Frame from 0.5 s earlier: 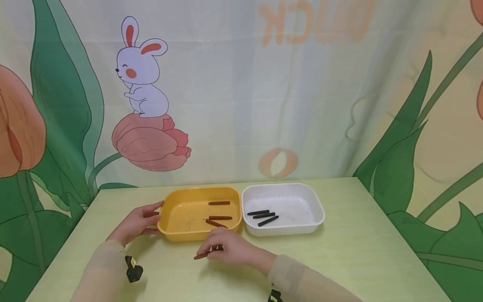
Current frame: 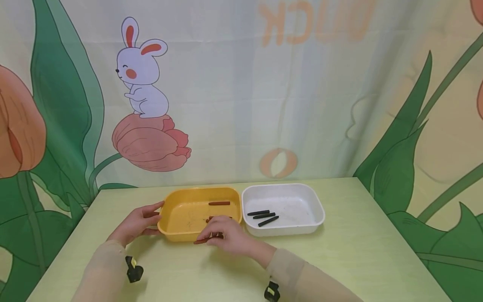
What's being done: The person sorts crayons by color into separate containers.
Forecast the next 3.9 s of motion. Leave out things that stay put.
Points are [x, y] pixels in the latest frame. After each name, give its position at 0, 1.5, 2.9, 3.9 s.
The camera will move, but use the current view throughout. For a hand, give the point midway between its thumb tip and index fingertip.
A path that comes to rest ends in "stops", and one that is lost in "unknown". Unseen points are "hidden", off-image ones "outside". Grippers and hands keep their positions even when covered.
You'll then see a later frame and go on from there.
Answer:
reddish-brown crayon: [208, 239] [216, 201] [221, 212] [221, 212]
right hand: [206, 234] [214, 197] [218, 192] [239, 207]

